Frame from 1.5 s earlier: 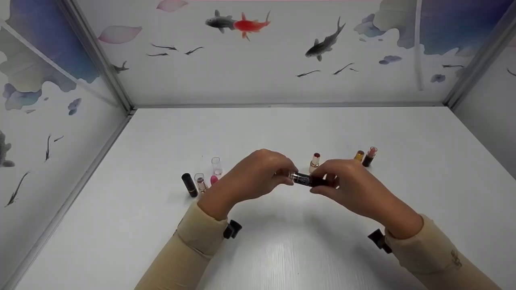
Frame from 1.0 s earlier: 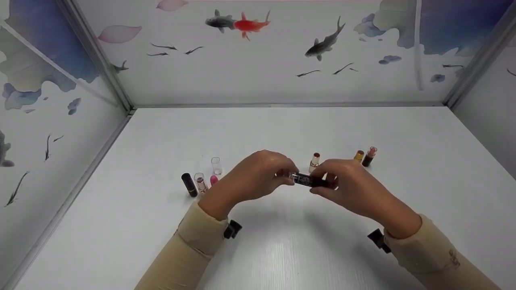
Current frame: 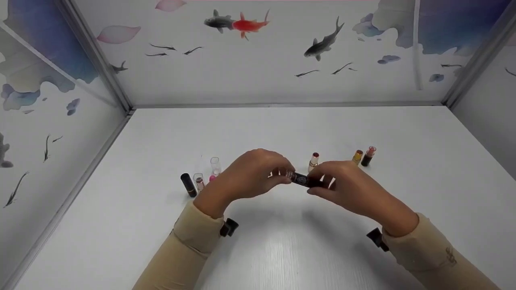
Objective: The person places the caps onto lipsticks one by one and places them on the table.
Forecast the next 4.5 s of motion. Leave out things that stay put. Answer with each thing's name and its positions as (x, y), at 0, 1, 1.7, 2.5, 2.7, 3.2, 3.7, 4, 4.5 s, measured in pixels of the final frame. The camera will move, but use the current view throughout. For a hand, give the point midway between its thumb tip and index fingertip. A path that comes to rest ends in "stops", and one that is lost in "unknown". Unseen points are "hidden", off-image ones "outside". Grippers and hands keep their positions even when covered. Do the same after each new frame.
black lipstick with translucent cap: (306, 180) (288, 177) (276, 183) (260, 185) (258, 187) (245, 186) (235, 183) stops
left hand: (295, 180) (282, 174) (273, 178) (261, 180) (259, 181) (249, 179) (241, 178) stops
right hand: (313, 190) (319, 180) (323, 163) (337, 149) unknown

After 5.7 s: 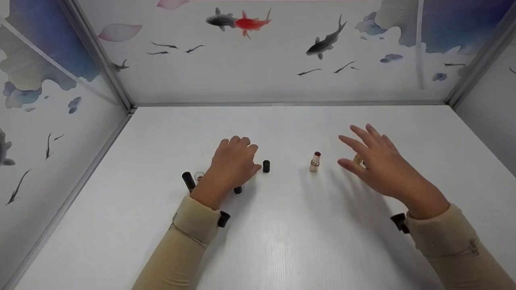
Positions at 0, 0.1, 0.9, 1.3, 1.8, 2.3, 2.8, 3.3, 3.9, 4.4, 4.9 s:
left hand: (260, 159) (259, 160) (260, 162) (260, 171) (259, 176) stops

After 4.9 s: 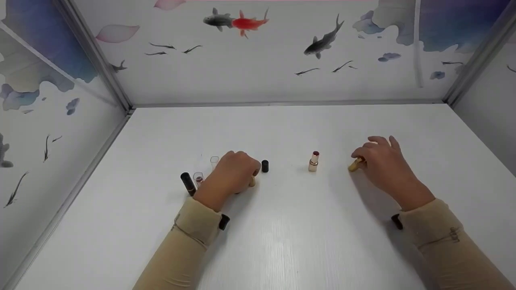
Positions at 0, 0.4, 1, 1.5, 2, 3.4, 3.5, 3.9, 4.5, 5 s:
gold lipstick cap: (252, 181) (252, 182) (252, 183) (253, 183) (253, 183) (292, 157) (294, 159) (295, 161) (296, 163) (306, 171)
gold lipstick body: (355, 164) (350, 166) (342, 176) (344, 177) (345, 172) (326, 169) (325, 170) (323, 173) (323, 174) (321, 179)
left hand: (256, 179) (256, 179) (255, 179) (256, 180) (258, 178) (295, 159) (297, 161) (298, 162) (299, 164) (308, 172)
right hand: (360, 162) (351, 165) (342, 182) (343, 187) (347, 181) (328, 180) (327, 181) (325, 184) (325, 184) (322, 187)

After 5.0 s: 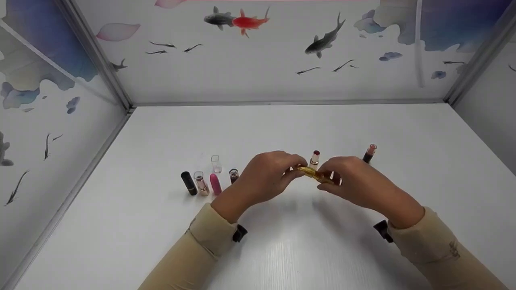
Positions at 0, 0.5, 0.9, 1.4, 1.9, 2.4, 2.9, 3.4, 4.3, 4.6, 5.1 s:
gold lipstick cap: (306, 171) (306, 174) (306, 178) (307, 180) (306, 184) (306, 181) (301, 176) (290, 167) (269, 173) (265, 172) (264, 178)
gold lipstick body: (322, 178) (321, 180) (319, 181) (320, 183) (319, 185) (319, 184) (316, 180) (300, 173) (272, 181) (266, 180) (264, 182)
left hand: (308, 171) (310, 176) (310, 180) (310, 183) (310, 187) (310, 183) (305, 178) (296, 170) (272, 172) (268, 170) (272, 174)
right hand: (322, 186) (320, 188) (320, 188) (320, 190) (319, 191) (318, 190) (319, 188) (327, 174) (330, 156) (334, 151) (338, 150)

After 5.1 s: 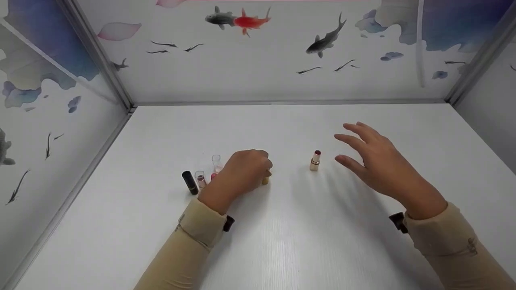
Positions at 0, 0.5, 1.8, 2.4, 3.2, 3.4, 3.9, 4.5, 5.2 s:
gold lipstick cap: (265, 177) (259, 171) (256, 179) stops
gold lipstick body: (265, 182) (261, 179) (256, 187) stops
clear lipstick cap: (217, 163) (217, 163) (217, 163) (217, 163) (217, 163) (217, 163) (220, 173) stops
left hand: (273, 173) (263, 172) (260, 180) (260, 163) (227, 156) (226, 162) stops
right hand: (339, 150) (338, 152) (338, 152) (339, 150) (339, 153) (340, 152) (337, 154) (324, 148) (316, 162)

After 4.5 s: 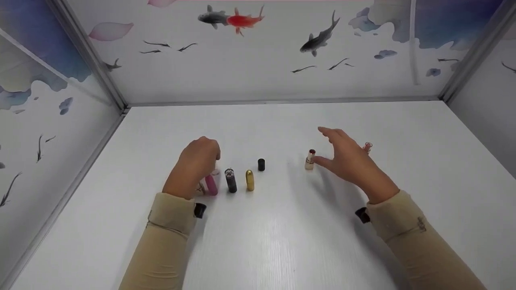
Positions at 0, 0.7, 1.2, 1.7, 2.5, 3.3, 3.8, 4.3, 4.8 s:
clear lipstick cap: (215, 173) (215, 174) (216, 175) (214, 175) (251, 128) (275, 146) (279, 148) stops
red lipstick in rose-gold tube: (310, 160) (309, 161) (310, 162) (310, 162) (307, 150) (296, 153) (297, 156) (291, 151) (292, 148)
left hand: (220, 162) (221, 162) (221, 163) (222, 162) (249, 125) (272, 142) (276, 146) stops
right hand: (318, 147) (311, 161) (312, 164) (313, 164) (311, 157) (295, 161) (295, 163) (296, 157) (298, 154)

